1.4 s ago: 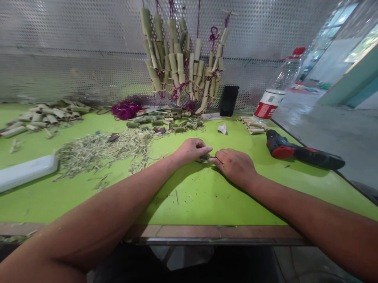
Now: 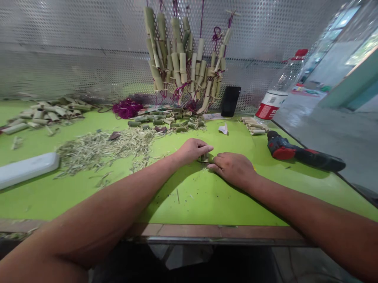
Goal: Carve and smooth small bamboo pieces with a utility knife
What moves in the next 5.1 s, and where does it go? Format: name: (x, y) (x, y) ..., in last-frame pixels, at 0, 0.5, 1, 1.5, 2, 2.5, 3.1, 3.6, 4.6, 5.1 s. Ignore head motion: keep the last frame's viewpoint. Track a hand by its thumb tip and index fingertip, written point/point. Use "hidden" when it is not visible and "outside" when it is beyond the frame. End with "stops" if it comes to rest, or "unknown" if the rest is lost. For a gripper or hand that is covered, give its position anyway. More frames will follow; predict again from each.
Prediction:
utility knife: (210, 164) (212, 157) (212, 156) (210, 163) (212, 157) (212, 157) (212, 157) (209, 163) (212, 156) (211, 158)

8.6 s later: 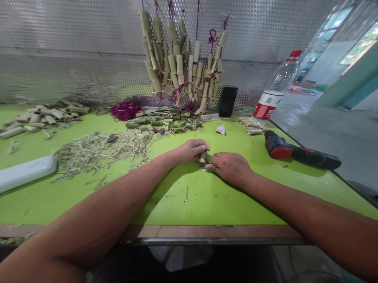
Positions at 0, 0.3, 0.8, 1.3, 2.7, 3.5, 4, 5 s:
utility knife: (208, 164) (210, 157) (208, 164) (211, 157) stops
right hand: (206, 165)/(215, 166) (211, 158)/(218, 161) (207, 165)/(215, 166) (211, 158)/(218, 161) stops

